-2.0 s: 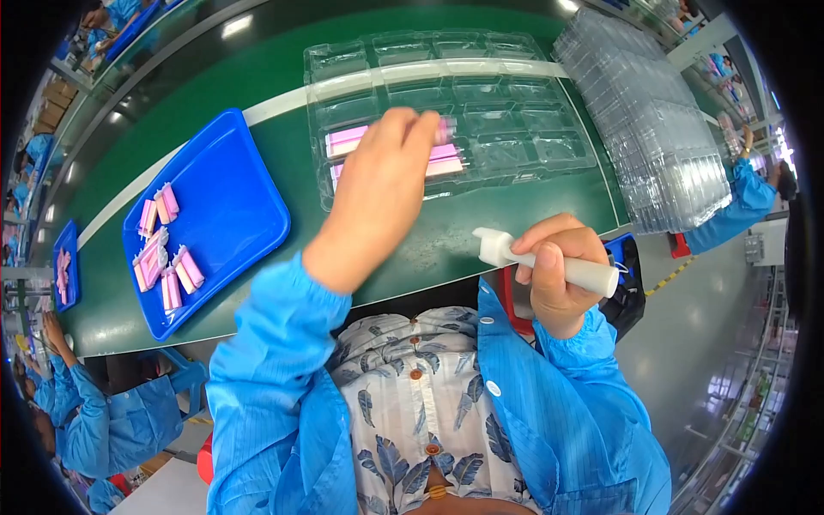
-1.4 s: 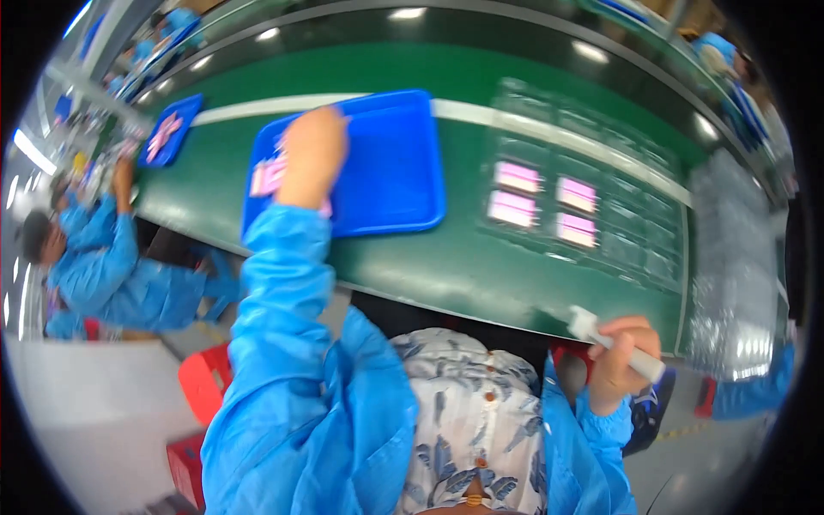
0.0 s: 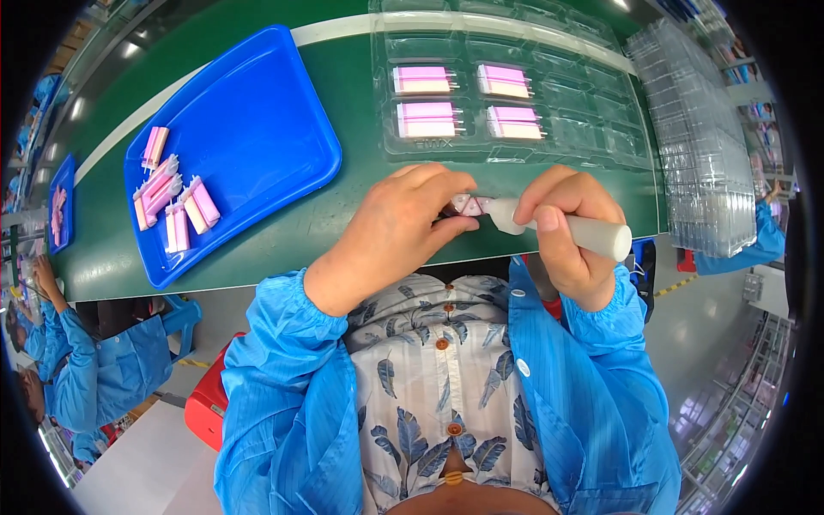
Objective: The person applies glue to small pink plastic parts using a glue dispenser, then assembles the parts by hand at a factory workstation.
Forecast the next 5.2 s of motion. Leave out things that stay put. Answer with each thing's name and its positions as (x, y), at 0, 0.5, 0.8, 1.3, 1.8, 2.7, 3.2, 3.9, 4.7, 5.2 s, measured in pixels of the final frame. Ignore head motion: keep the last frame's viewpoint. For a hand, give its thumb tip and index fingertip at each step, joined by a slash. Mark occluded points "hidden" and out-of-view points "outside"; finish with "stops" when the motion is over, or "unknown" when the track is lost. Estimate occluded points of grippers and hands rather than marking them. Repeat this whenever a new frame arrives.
white glue dispenser: (556, 228) (550, 245) (553, 253) (525, 265) (601, 256) (569, 251) (549, 240) (558, 257) (531, 277) (548, 261)
bunch of pink plastic parts: (466, 206) (470, 206) (463, 206) (466, 201) (455, 65) (412, 41) stops
bunch of pink plastic parts: (154, 145) (154, 145) (154, 145) (154, 145) (154, 145) (315, 166) (442, 198) (458, 205) (454, 203) (464, 197)
left hand: (467, 224)/(468, 197) (463, 224)/(460, 199) (464, 233)/(453, 207) (464, 232)/(455, 212) (449, 91)/(457, 54) (169, 129)/(171, 129) (440, 217)/(447, 191) (452, 229)/(453, 195) (443, 230)/(442, 209) (450, 229)/(447, 200)
right hand: (532, 211)/(542, 218) (526, 221)/(539, 228) (530, 235)/(540, 238) (497, 246)/(509, 246) (610, 245)/(595, 242) (587, 243)/(571, 238) (537, 221)/(540, 226) (538, 237)/(550, 240) (479, 295)/(513, 261) (526, 273)/(534, 248)

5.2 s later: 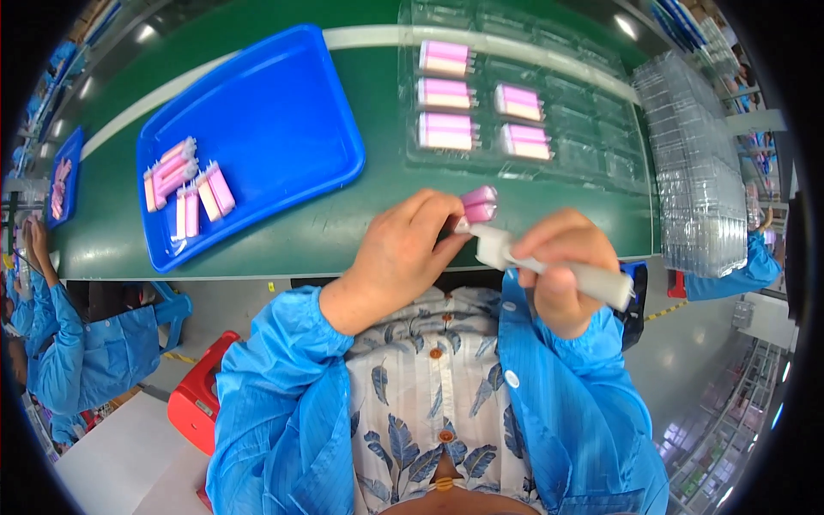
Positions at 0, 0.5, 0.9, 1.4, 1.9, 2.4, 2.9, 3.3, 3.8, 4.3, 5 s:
white glue dispenser: (552, 268) (614, 258) (590, 257) (563, 259) (561, 240) (565, 249) (542, 243) (536, 265) (537, 254) (615, 240) (616, 254)
bunch of pink plastic parts: (475, 209) (502, 121) (515, 74) stops
bunch of pink plastic parts: (215, 192) (215, 192) (248, 183) (312, 169) (470, 208) (469, 211) (472, 213) (474, 210) (475, 210) (467, 200) (440, 31)
left hand: (459, 238)/(460, 210) (493, 79)/(497, 68) (261, 159)/(236, 165) (330, 164)/(312, 146) (469, 225)/(471, 200) (463, 233)/(463, 205) (465, 234)/(465, 206) (454, 233)/(461, 213) (460, 238)/(464, 202) (460, 220)/(468, 185) (404, 36)/(416, 31)
right hand: (533, 277)/(540, 256) (622, 258)/(605, 248) (613, 257)/(587, 241) (578, 254)/(562, 247) (542, 221)/(547, 228) (545, 228)/(552, 238) (512, 223)/(527, 235) (501, 262)/(518, 256) (496, 248)/(519, 247) (654, 240)/(620, 226) (632, 252)/(610, 243)

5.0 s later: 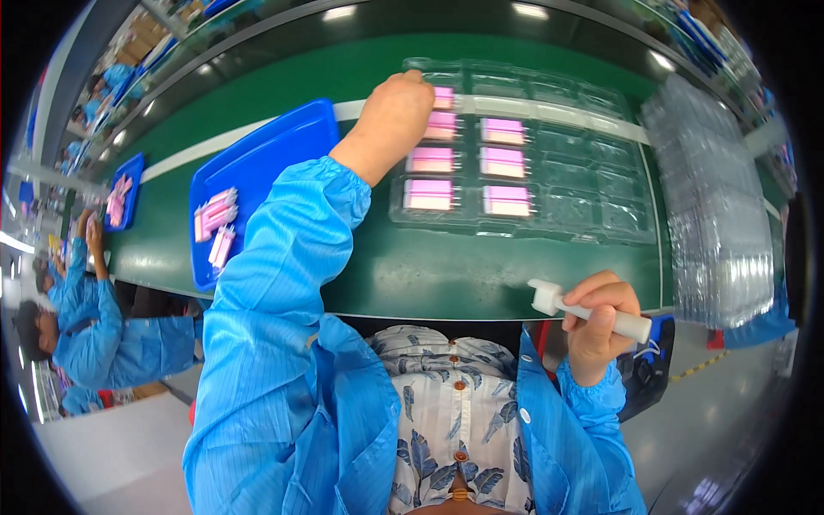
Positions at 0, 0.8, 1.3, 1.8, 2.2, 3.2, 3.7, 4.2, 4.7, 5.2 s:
white glue dispenser: (588, 313) (493, 310) (491, 298) (485, 283) (475, 305) (462, 309) (554, 323) (565, 315) (474, 318) (517, 307)
bunch of pink plastic parts: (220, 247) (316, 247) (436, 261) (432, 263) (441, 271) (438, 268) (517, 98) (510, 107) stops
bunch of pink plastic parts: (220, 216) (220, 216) (220, 216) (220, 216) (220, 216) (220, 216) (220, 216) (220, 216) (250, 230) (449, 260)
left hand: (411, 103)/(423, 97) (339, 257)/(328, 234) (443, 276)/(440, 255) (435, 282)/(432, 257) (443, 290)/(433, 267) (433, 284)/(435, 249) (506, 109)/(507, 87) (338, 165)/(337, 156) (265, 230)/(255, 220) (458, 271)/(453, 254)
right hand: (603, 311)/(587, 301) (500, 303)/(495, 297) (473, 277)/(483, 287) (465, 262)/(475, 278) (451, 281)/(466, 293) (438, 293)/(451, 300) (551, 311)/(544, 315) (582, 303)/(566, 303) (456, 303)/(461, 310) (503, 283)/(509, 294)

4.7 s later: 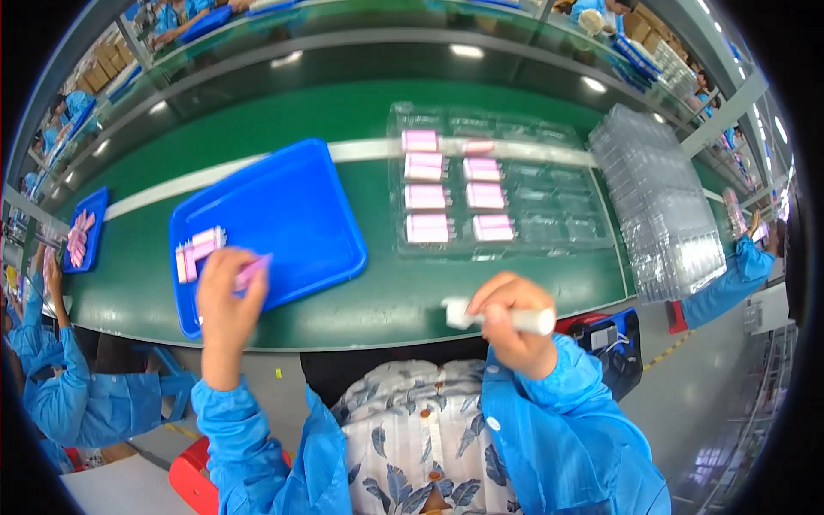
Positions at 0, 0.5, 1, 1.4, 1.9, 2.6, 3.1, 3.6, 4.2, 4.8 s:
white glue dispenser: (500, 317) (531, 301) (510, 284) (523, 301) (513, 295) (504, 309) (574, 293) (590, 302) (588, 299) (582, 299)
bunch of pink plastic parts: (251, 272) (454, 280) (456, 281) (459, 286) (459, 286) (456, 285) (454, 258) (477, 123) (474, 123) (465, 121)
left hand: (263, 272)/(253, 262) (456, 291)/(451, 276) (455, 294)/(451, 276) (456, 305)/(450, 286) (460, 307)/(447, 290) (449, 300)/(448, 280) (453, 245)/(462, 247) (475, 137)/(471, 127) (482, 130)/(478, 110) (448, 114)/(448, 98)
right hand: (483, 308)/(486, 314) (516, 284)/(521, 292) (486, 275)/(497, 281) (511, 287)/(512, 294) (495, 286)/(499, 294) (493, 298)/(494, 302) (588, 280)/(572, 285) (594, 293)/(583, 298) (591, 291)/(580, 294) (590, 290)/(577, 294)

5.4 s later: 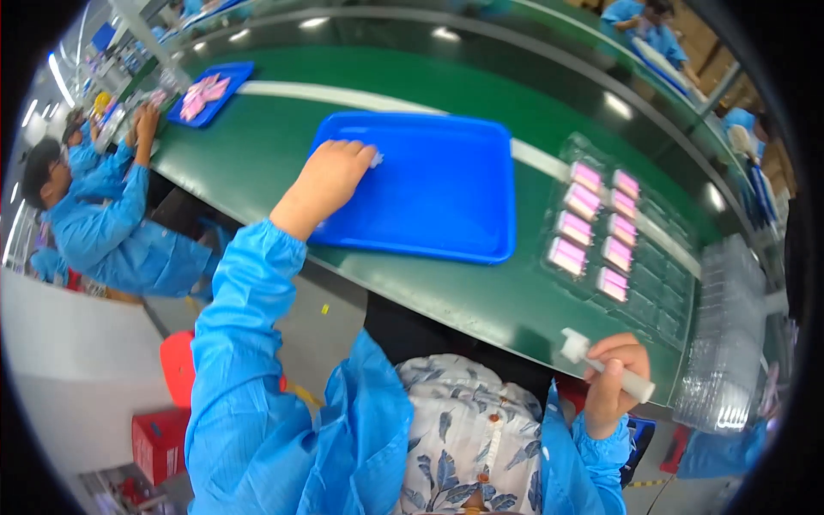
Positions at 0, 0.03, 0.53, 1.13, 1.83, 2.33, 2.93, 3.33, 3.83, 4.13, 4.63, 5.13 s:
white glue dispenser: (606, 367) (604, 368) (615, 359) (614, 360) (616, 356) (608, 355) (595, 349) (634, 370) (637, 377) (632, 375) (603, 372) (618, 387)
bunch of pink plastic parts: (368, 158) (373, 158) (537, 294) (553, 320) (554, 320) (556, 319) (555, 317) (594, 250) (590, 160) (598, 164) stops
bunch of pink plastic parts: (340, 166) (340, 166) (340, 166) (340, 166) (340, 166) (340, 166) (340, 166) (340, 166) (340, 166) (340, 166) (334, 151) (343, 154)
left hand: (363, 164)/(379, 151) (364, 161)/(380, 150) (535, 301)/(550, 291) (546, 329)/(554, 313) (540, 332)/(548, 313) (543, 334)/(549, 314) (543, 328)/(557, 307) (579, 259)/(598, 236) (576, 157)/(582, 147) (425, 143)/(422, 127) (340, 173)/(338, 155) (339, 160)/(337, 148)
right hand: (617, 362)/(608, 363) (609, 361)/(601, 364) (619, 348)/(611, 351) (605, 343)/(607, 351) (616, 340)/(609, 346) (595, 337)/(594, 347) (585, 334)/(583, 338) (644, 363)/(633, 361) (647, 374)/(637, 371) (646, 370)/(632, 368) (603, 364)/(598, 365) (618, 379)/(612, 381)

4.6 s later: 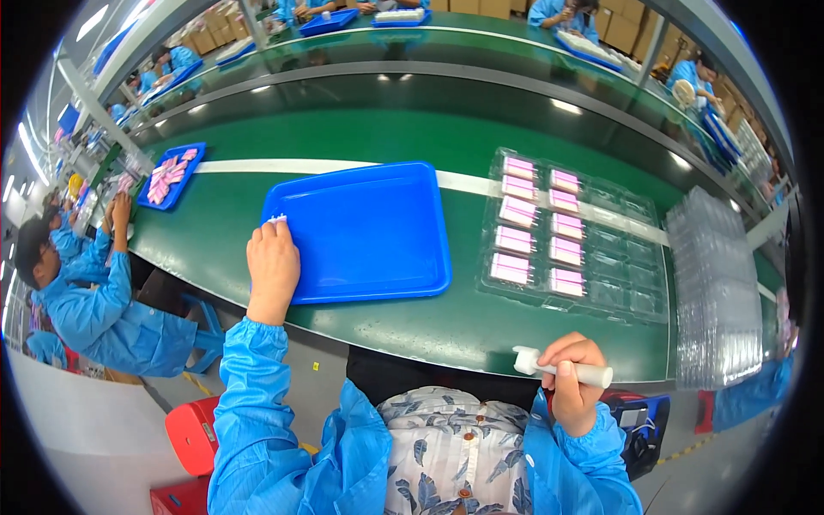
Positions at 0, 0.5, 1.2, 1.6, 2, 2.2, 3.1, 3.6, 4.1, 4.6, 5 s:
white glue dispenser: (563, 368) (587, 377) (606, 354) (590, 343) (598, 361) (591, 357) (581, 358) (573, 353) (653, 375) (636, 383) (527, 355)
bunch of pink plastic parts: (276, 225) (281, 227) (541, 329) (540, 332) (542, 334) (542, 334) (544, 330) (543, 329) (568, 310) (608, 294) (608, 294)
left hand: (286, 243)/(281, 228) (282, 232)/(278, 222) (539, 343)/(545, 324) (535, 343)/(545, 325) (529, 349)/(535, 328) (531, 351)/(534, 332) (530, 350)/(531, 334) (531, 348)/(534, 327) (563, 327)/(573, 297) (581, 321)/(597, 293) (308, 259)/(311, 240)
right hand: (559, 361)/(556, 363) (584, 369)/(579, 373) (594, 342)/(596, 346) (572, 335)/(580, 338) (593, 348)/(590, 353) (579, 345)/(579, 351) (575, 350)/(574, 351) (561, 343)/(561, 346) (669, 368)/(657, 366) (644, 375)/(637, 376) (517, 336)/(507, 317)

